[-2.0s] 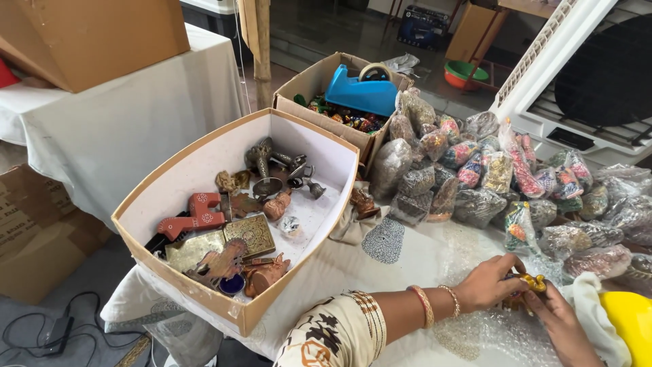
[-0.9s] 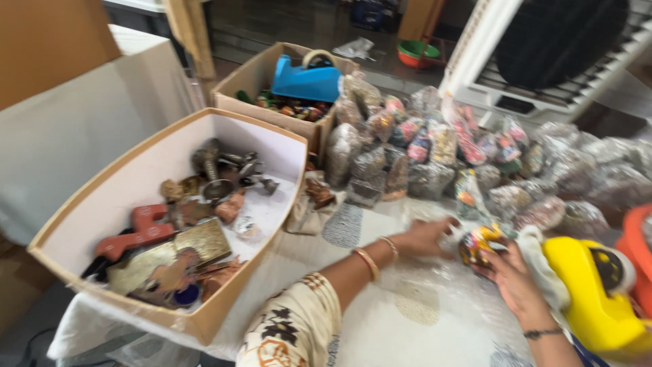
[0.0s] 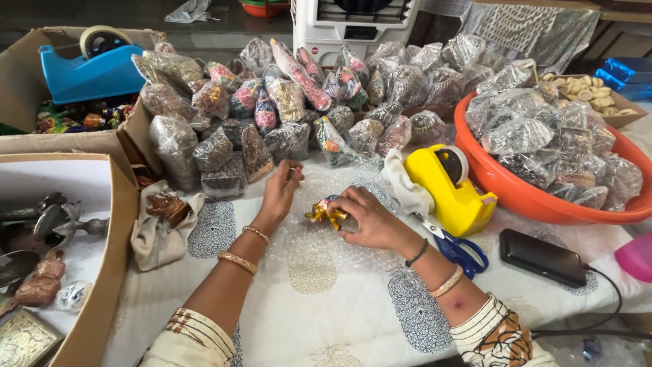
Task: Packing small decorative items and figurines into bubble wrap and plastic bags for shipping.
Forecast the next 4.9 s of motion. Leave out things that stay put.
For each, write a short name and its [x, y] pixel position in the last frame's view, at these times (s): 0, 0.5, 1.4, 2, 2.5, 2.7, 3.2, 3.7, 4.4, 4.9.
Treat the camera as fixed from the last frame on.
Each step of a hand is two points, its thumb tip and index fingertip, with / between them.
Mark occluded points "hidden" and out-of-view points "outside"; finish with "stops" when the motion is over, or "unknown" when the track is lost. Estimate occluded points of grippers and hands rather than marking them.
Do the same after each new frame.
gold painted elephant figurine: [330, 211] [336, 214] [336, 217] [336, 219] [343, 222] stops
clear bubble wrap sheet: [331, 226] [332, 225] [367, 231] [353, 245] [358, 244] [357, 244] [361, 242] [362, 239] stops
left hand: [300, 173]/[302, 171] [294, 193]/[283, 166] [362, 219]/[368, 206] [384, 284]/[392, 259] [346, 237]/[357, 210] [343, 248]/[361, 209] [346, 251]/[362, 210] [348, 252]/[359, 210] [347, 250]/[362, 213] [348, 246]/[354, 200]
right hand: [342, 230]/[334, 209] [335, 226]/[338, 198] [370, 198]/[373, 190] [359, 234]/[356, 207] [368, 237]/[362, 203] [376, 236]/[370, 207] [361, 188]/[359, 169] [360, 196]/[362, 187] [369, 197]/[371, 188] [370, 226]/[367, 212]

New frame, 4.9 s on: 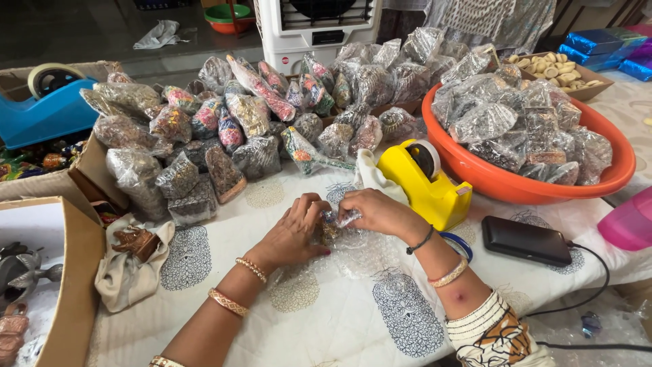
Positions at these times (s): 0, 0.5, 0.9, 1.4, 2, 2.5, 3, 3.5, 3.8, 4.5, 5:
gold painted elephant figurine: [326, 229] [325, 228] [327, 223] [329, 224] [323, 220] [323, 220] [323, 220] [322, 222] [315, 216] [273, 220] [238, 221]
clear bubble wrap sheet: [346, 245] [348, 245] [350, 239] [354, 227] [339, 235] [324, 230] [322, 236] [322, 236] [322, 236] [327, 218] [317, 215]
left hand: [328, 254]/[329, 206] [327, 251]/[337, 216] [330, 251]/[330, 200] [331, 251]/[333, 212] [306, 199]/[306, 198] [266, 189]/[273, 185] [270, 188]/[274, 178] [323, 237]/[318, 205] [316, 234]/[316, 201] [278, 236]/[278, 203] [234, 235]/[233, 199]
right hand: [348, 230]/[344, 216] [347, 231]/[345, 226] [346, 208]/[348, 201] [359, 172]/[366, 165] [346, 207]/[351, 199] [353, 216]/[351, 202] [347, 193]/[349, 184] [347, 192]/[341, 185] [337, 198]/[327, 199] [335, 234]/[328, 213] [335, 235]/[327, 210]

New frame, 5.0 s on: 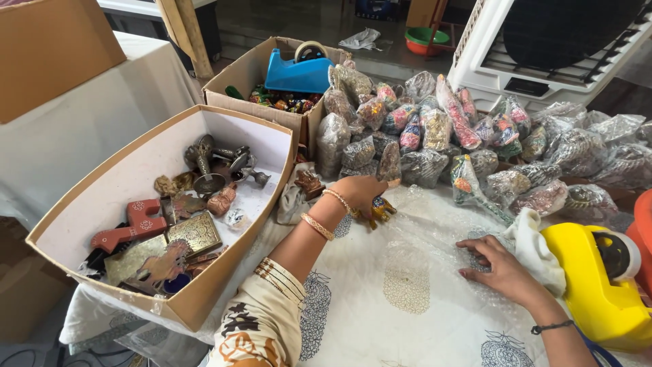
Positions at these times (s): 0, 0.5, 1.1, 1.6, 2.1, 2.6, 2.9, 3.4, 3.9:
clear bubble wrap sheet: [448, 245] [447, 234] [446, 238] [470, 242] [461, 238] [451, 233] [445, 231] [435, 226] [431, 230]
copper figurine on a rectangular base: [160, 266] [160, 266] [160, 266] [160, 266] [160, 266] [160, 266] [160, 266] [160, 261] [155, 207]
small white patterned ball ornament: [236, 218] [236, 218] [236, 218] [225, 221] [251, 201] stops
left hand: [367, 219]/[381, 191] [426, 154]/[420, 141] [224, 158]/[224, 151] [237, 230]/[250, 214] [249, 220]/[252, 210] [216, 223]/[208, 213] [191, 243]/[187, 232] [179, 255]/[193, 238] [166, 201]/[170, 190]
right hand: [457, 273]/[458, 247] [475, 274]/[465, 247] [481, 282]/[470, 256] [501, 274]/[492, 257] unknown

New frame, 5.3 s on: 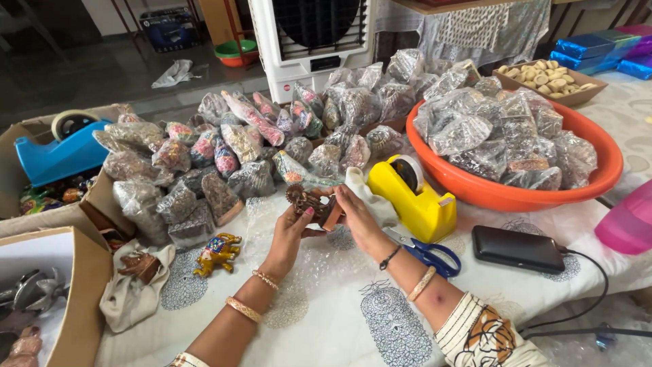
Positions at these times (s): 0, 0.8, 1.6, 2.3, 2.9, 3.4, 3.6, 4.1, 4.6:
copper figurine on a rectangular base: [314, 207] [309, 224] [321, 231] [319, 228] [310, 219] [317, 223] [317, 222] [343, 199] [303, 222]
white wiping cloth: [372, 199] [319, 194] [322, 198] [329, 206] [364, 163] [373, 191] [377, 206] stops
left hand: [312, 211]/[318, 205] [303, 213]/[311, 205] [308, 211]/[316, 204] [315, 213]/[322, 213] [299, 205]/[304, 206] [304, 208]/[306, 212] [305, 208]/[307, 210] [301, 260]/[297, 233] [294, 268]/[291, 217]
right hand: [337, 190]/[328, 194] [327, 208]/[324, 201] [333, 197]/[336, 192] [334, 197]/[334, 190] [367, 187]/[373, 163] [349, 193]/[350, 188] [322, 217]/[323, 202] [345, 198]/[345, 197] [316, 229]/[315, 219]

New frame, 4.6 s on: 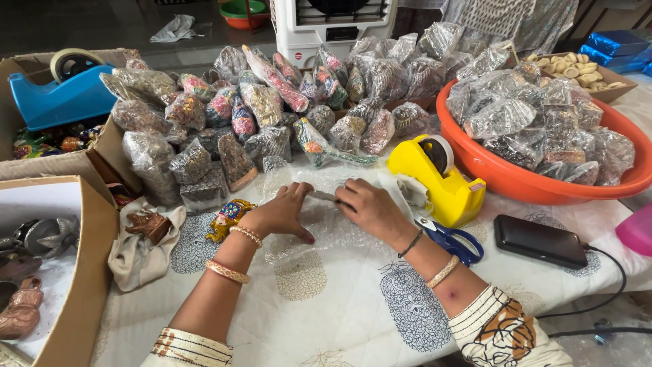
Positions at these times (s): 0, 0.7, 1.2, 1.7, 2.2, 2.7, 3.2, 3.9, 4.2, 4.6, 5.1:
clear bubble wrap sheet: [328, 214] [326, 220] [325, 219] [327, 217] [326, 208] [331, 224] [339, 231] [328, 235] stops
copper figurine on a rectangular base: [331, 198] [327, 214] [324, 214] [328, 216] [328, 216] [328, 216] [336, 218] [328, 217] stops
left hand: [310, 244]/[310, 193] [300, 240]/[312, 197] [303, 213]/[303, 189] [283, 181]/[285, 164] [284, 206]/[293, 201] [301, 208]/[300, 213] [317, 239]/[333, 215] [303, 234]/[307, 217] [305, 252]/[319, 218] [297, 254]/[317, 217] [290, 254]/[317, 218]
right hand: [339, 207]/[340, 196] [339, 229]/[336, 203] [333, 217]/[342, 206] [356, 197]/[356, 174] [355, 198]/[356, 166] [377, 227]/[365, 226] [359, 215]/[365, 222] [344, 237]/[337, 226] [349, 247]/[355, 232] [339, 253]/[347, 233] [348, 249]/[355, 238]

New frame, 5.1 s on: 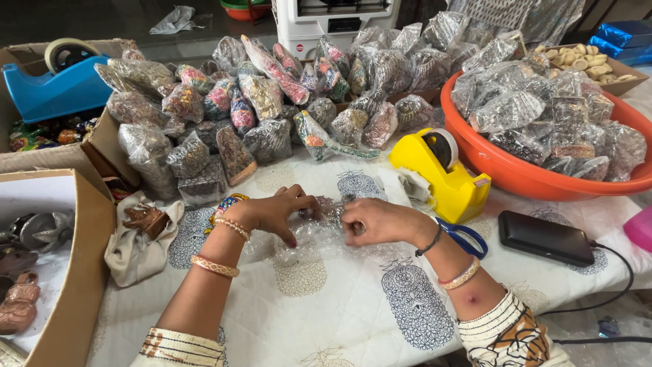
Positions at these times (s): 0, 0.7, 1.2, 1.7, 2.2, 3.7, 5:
left hand: [290, 250]/[318, 214] [302, 238]/[311, 211] [311, 215]/[307, 202] [304, 205]/[304, 195] [298, 211]/[307, 199] [308, 215]/[318, 210] [287, 234]/[297, 225]
right hand: [350, 245]/[356, 234] [344, 237]/[347, 215] [344, 222]/[350, 211] [343, 206]/[344, 191] [364, 214]/[349, 207] [329, 261]/[332, 253] [352, 242]/[341, 219]

